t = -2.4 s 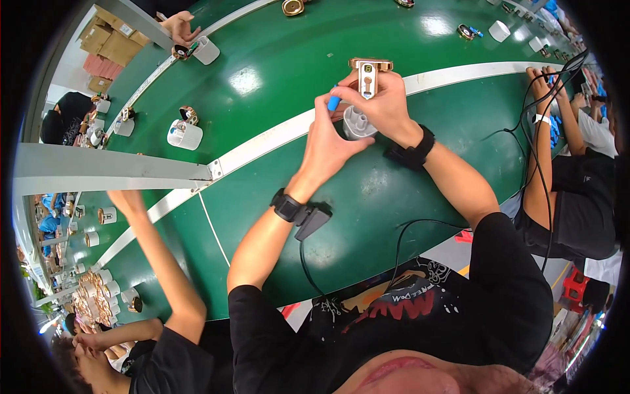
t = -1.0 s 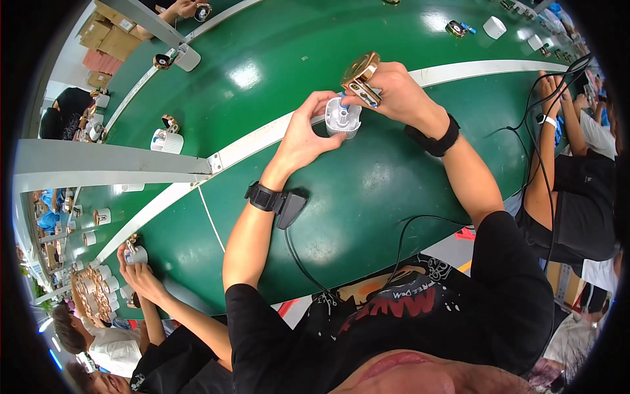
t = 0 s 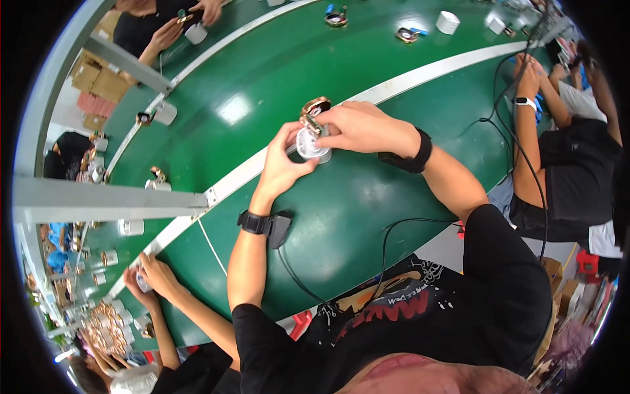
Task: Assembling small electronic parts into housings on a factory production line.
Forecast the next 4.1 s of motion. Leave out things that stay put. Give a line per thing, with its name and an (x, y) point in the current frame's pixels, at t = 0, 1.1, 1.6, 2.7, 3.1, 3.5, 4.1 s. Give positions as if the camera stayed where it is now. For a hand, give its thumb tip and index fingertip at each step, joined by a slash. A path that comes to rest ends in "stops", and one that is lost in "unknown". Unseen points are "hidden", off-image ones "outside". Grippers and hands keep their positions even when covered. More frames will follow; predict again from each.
white ribbed plastic housing: (312, 144) (204, 135) (169, 175) stops
gold cap with wired blue battery: (315, 111) (198, 129) (187, 138) stops
white ribbed plastic housing: (447, 22) (447, 22) (432, 19) (290, 132) (293, 140) (292, 147) (289, 152)
gold cap with wired blue battery: (407, 34) (465, 21) (464, 20) (335, 67) (327, 95) (318, 111) (286, 118)
left hand: (317, 160)/(308, 125) (201, 147)/(182, 150) (197, 149)/(172, 162) (309, 147)/(293, 119) (311, 156)/(303, 122) (312, 161)/(307, 126) (313, 165)/(311, 130)
right hand: (323, 143)/(325, 131) (440, 19)/(436, 14) (430, 18)/(439, 21) (317, 96)/(308, 81) (312, 114)/(311, 108) (315, 131)/(310, 125) (325, 156)/(308, 132)

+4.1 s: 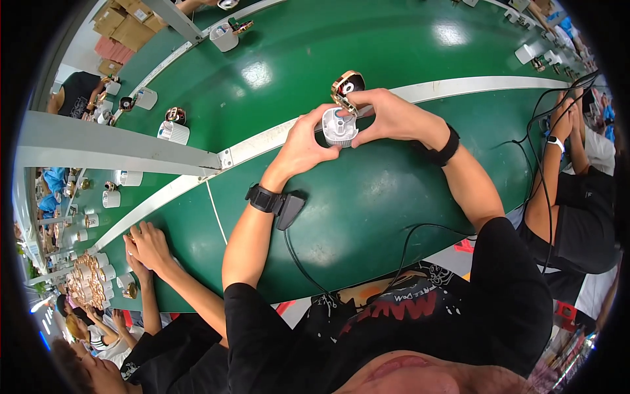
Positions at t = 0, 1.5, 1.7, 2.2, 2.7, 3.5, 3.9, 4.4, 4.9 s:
white ribbed plastic housing: (340, 127) (169, 134) stops
gold cap with wired blue battery: (348, 88) (186, 109) stops
white ribbed plastic housing: (524, 53) (524, 53) (524, 53) (524, 53) (524, 53) (524, 53) (524, 53) (524, 53) (503, 51)
gold cap with wired blue battery: hidden (543, 67) (543, 67) (543, 67) (543, 67) (543, 67) (453, 36) (517, 54) (516, 58)
left hand: (339, 149)/(344, 113) (240, 106)/(210, 105) (274, 105)/(253, 96) (308, 118)/(304, 111) stops
right hand: (356, 143)/(343, 114) (417, 46)/(404, 44) (404, 60)/(400, 63) (386, 78)/(388, 78) (381, 81)/(382, 80) (419, 52)/(420, 50) (465, 41)/(463, 33) (499, 47)/(495, 49) (491, 47)/(501, 50)

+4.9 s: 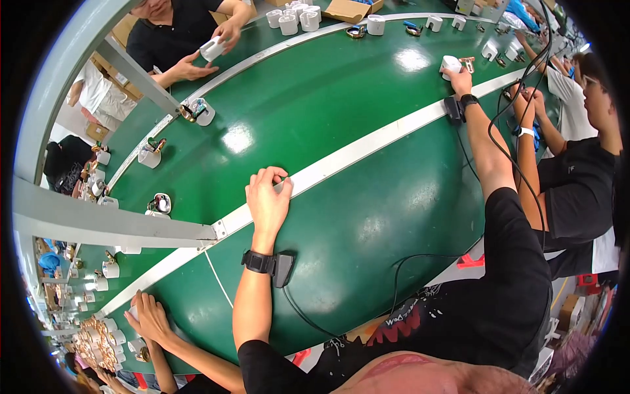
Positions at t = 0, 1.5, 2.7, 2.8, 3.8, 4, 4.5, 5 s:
white ribbed plastic housing: (451, 67) (299, 188) (287, 195) (287, 195) (227, 168) (217, 176) (197, 190) (197, 190)
gold cap with wired blue battery: (468, 65) (303, 155) (316, 182) (315, 182) (232, 145) (236, 155) (209, 173) (209, 173)
left hand: (286, 181)/(284, 177) (313, 195)/(296, 152) (315, 198)/(300, 162) (315, 198)/(301, 162) (239, 177)/(210, 165) (231, 178)/(196, 171) (242, 181)/(222, 180) (256, 180)/(255, 180)
right hand: (442, 64)/(453, 63) (310, 155)/(302, 148) (335, 168)/(309, 167) (335, 168)/(309, 167) (384, 98)/(379, 96) (379, 100)/(374, 100) (378, 101)/(373, 101) (453, 85)/(455, 78)

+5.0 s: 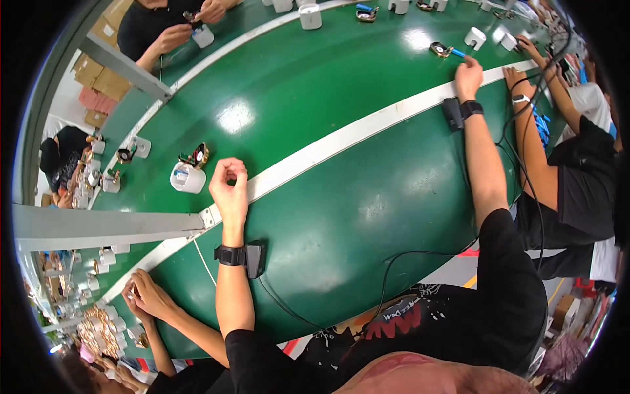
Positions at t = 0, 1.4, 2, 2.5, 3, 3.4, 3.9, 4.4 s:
gold cap with wired blue battery: (440, 49) (413, 66) (362, 71) (369, 67) (364, 69) (368, 69) (363, 70) (360, 71)
left hand: (240, 165)/(239, 166) (256, 163)/(255, 160) (257, 168)/(256, 164) (262, 168)/(261, 166) stops
right hand: (461, 63)/(464, 56) (405, 56)/(390, 48) (358, 95)/(354, 92) (366, 85)/(360, 82) (366, 86)/(360, 85) (370, 86)/(365, 83) (366, 85)/(362, 84) (365, 88)/(361, 87)

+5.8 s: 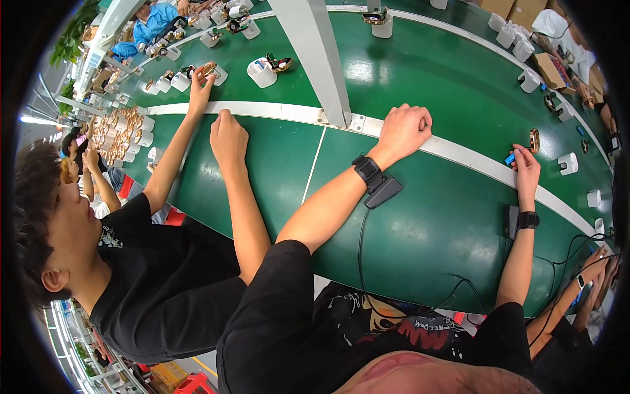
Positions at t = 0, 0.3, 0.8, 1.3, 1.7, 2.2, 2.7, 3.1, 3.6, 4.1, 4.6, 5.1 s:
white ribbed plastic housing: (568, 164) (568, 164) (568, 164) (568, 164) (568, 164) (568, 164) (568, 164) (568, 164) (534, 155) (507, 174) (520, 156) (531, 165)
gold cap with wired blue battery: (534, 141) (533, 141) (534, 140) (534, 140) (534, 141) (532, 139) (540, 139) (570, 172) (527, 136) (486, 145) (499, 141) (527, 160)
left hand: (424, 130)/(425, 127) (425, 130)/(425, 129) (425, 129)/(425, 128) (425, 130)/(426, 128) (426, 129)/(426, 129) (421, 125)/(422, 124) (398, 116)/(410, 113) (402, 121)/(411, 117) (433, 131)/(439, 104) (461, 172)/(466, 140) (448, 158)/(453, 120) (450, 158)/(453, 121)
right hand: (516, 150)/(512, 145) (517, 150)/(513, 145) (517, 150)/(513, 145) (517, 149)/(514, 145) (518, 150)/(514, 144) (516, 149)/(513, 144) (523, 144)/(520, 137) (551, 157)/(555, 164) (510, 134)/(507, 134) (477, 144)/(466, 139) (501, 148)/(496, 143) (489, 145)/(492, 136)

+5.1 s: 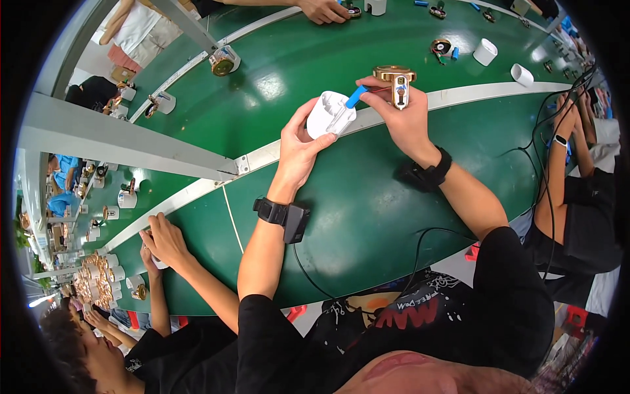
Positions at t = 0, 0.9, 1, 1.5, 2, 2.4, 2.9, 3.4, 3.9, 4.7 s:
white ribbed plastic housing: (331, 115) (329, 115) (326, 113) (312, 100) (251, 106) (235, 116) stops
gold cap with wired blue battery: (395, 83) (361, 92) (355, 94) (357, 90) (265, 91) (253, 104) stops
white ribbed plastic housing: (484, 52) (484, 52) (484, 52) (484, 52) (484, 52) (484, 52) (468, 53) (374, 124) (329, 109) (349, 107)
gold cap with wired blue battery: (441, 47) (441, 47) (441, 47) (441, 47) (421, 44) (461, 44) (480, 47) (449, 56) (370, 88) (387, 123)
left hand: (338, 135)/(320, 98) (338, 138)/(320, 102) (335, 136)/(315, 102) (306, 121)/(280, 106) (267, 118)/(234, 117) (259, 115)/(214, 111) (264, 114)/(235, 105) (376, 146)/(370, 95) (345, 121)/(314, 98) (356, 119)/(334, 94)
right hand: (365, 93)/(363, 82) (351, 113)/(348, 95) (350, 120)/(345, 101) (368, 130)/(353, 116) (431, 61)/(431, 52) (467, 58)/(459, 51) (458, 48)/(466, 54) (372, 87)/(372, 104) (377, 91)/(360, 93) (377, 112)/(374, 105)

